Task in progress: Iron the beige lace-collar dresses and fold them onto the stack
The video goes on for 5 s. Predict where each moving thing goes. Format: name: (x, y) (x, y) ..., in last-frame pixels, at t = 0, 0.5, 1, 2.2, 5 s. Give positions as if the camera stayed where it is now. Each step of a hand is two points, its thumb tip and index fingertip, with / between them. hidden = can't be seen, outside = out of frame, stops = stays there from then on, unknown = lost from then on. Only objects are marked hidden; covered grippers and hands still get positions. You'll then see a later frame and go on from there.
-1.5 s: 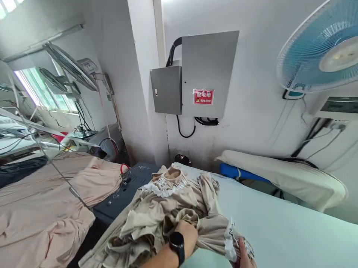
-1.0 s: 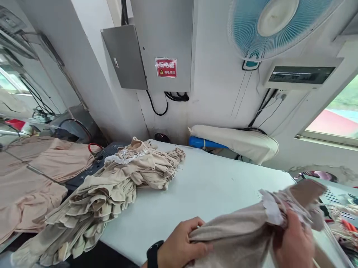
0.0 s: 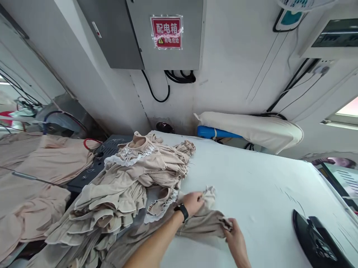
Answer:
beige lace-collar dress: (173, 222) (217, 213) (217, 211) (217, 215) (214, 210)
black steam iron: (317, 240) (317, 240) (317, 240) (317, 240) (250, 206)
left hand: (202, 199)/(201, 201) (221, 195)/(222, 185) (211, 192)/(213, 188) unknown
right hand: (225, 223)/(227, 223) (281, 230)/(276, 219) (260, 231)/(257, 223) (251, 237)/(250, 238) (250, 198)/(257, 207)

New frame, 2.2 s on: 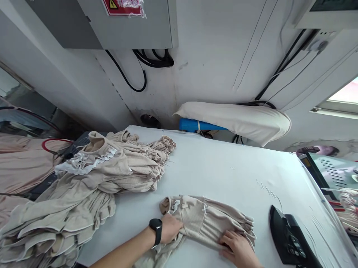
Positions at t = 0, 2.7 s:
black steam iron: (288, 238) (223, 213)
right hand: (222, 244)/(221, 244) (223, 206)/(230, 214)

